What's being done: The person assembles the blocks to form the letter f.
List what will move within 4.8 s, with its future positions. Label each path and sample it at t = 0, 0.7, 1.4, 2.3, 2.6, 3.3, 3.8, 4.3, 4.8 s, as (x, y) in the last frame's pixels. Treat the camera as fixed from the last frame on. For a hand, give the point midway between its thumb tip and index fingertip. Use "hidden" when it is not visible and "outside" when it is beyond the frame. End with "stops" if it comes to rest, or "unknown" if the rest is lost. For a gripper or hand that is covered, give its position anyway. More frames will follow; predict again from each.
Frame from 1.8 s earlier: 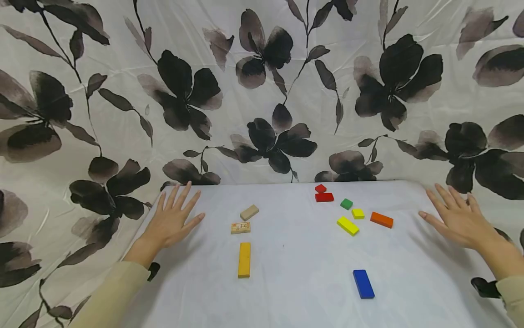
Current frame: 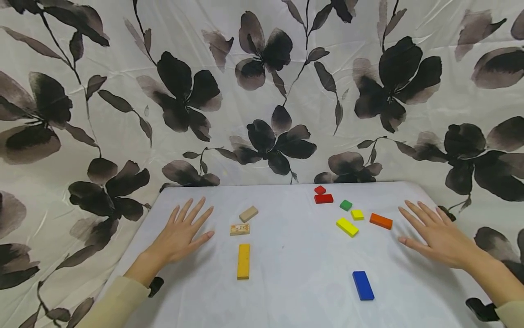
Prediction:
left hand: (207, 219) (209, 226) (215, 234) (225, 245) (229, 251) (233, 256) (236, 259) (238, 259) (241, 258)
right hand: (389, 221) (381, 230) (365, 241) (354, 263) (352, 269) (351, 280) (355, 281) (353, 280) (347, 278)

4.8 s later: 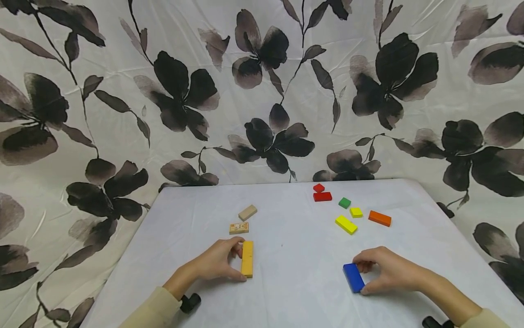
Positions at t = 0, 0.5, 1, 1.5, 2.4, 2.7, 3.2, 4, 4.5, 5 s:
long golden-yellow block: (247, 259) (254, 261) (265, 261) (274, 259) (286, 253) (290, 253) stops
blue block: (354, 278) (343, 279) (330, 283) (323, 283) (309, 284) (305, 285) (303, 284) stops
left hand: (240, 257) (247, 260) (258, 259) (266, 258) (278, 254) (282, 254) (283, 259) (282, 257) stops
right hand: (346, 275) (336, 276) (323, 280) (316, 281) (301, 283) (298, 283) (296, 284) (295, 283) (300, 284) (298, 288)

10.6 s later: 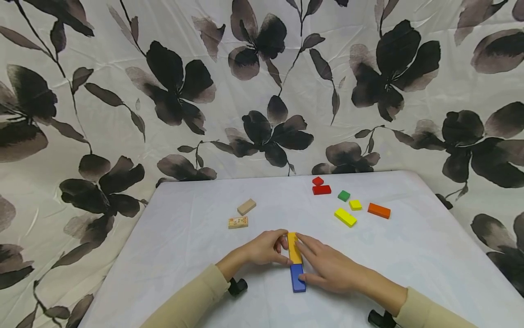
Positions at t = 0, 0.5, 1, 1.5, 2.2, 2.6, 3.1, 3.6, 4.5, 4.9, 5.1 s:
left hand: (284, 247) (284, 246) (284, 246) (284, 247) (278, 247) (261, 240) (240, 227) (233, 224) (231, 221) (234, 226) (238, 227)

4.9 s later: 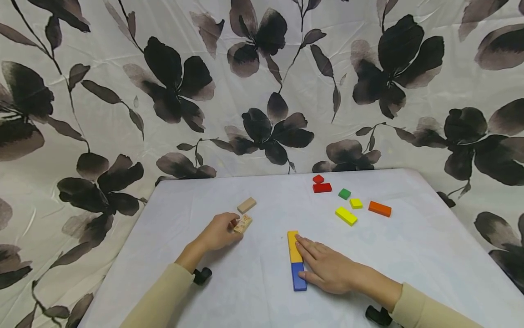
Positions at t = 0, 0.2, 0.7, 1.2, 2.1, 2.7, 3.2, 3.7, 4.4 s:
wooden block with printed pattern: (242, 224) (246, 225) (249, 225) (250, 225) (262, 225) (277, 225) (281, 225) (281, 224) (286, 223)
left hand: (234, 225) (238, 226) (240, 224) (242, 227) (254, 224) (268, 224) (274, 225) stops

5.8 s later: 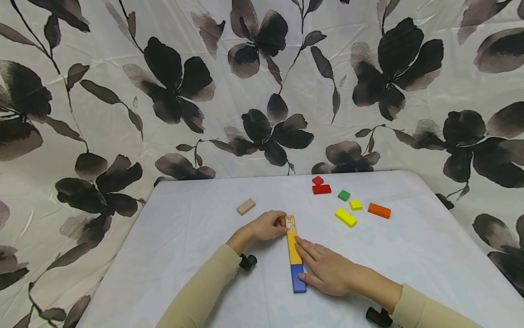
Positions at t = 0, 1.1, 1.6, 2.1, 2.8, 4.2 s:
left hand: (281, 224) (281, 223) (281, 223) (281, 222) (272, 223) (233, 212)

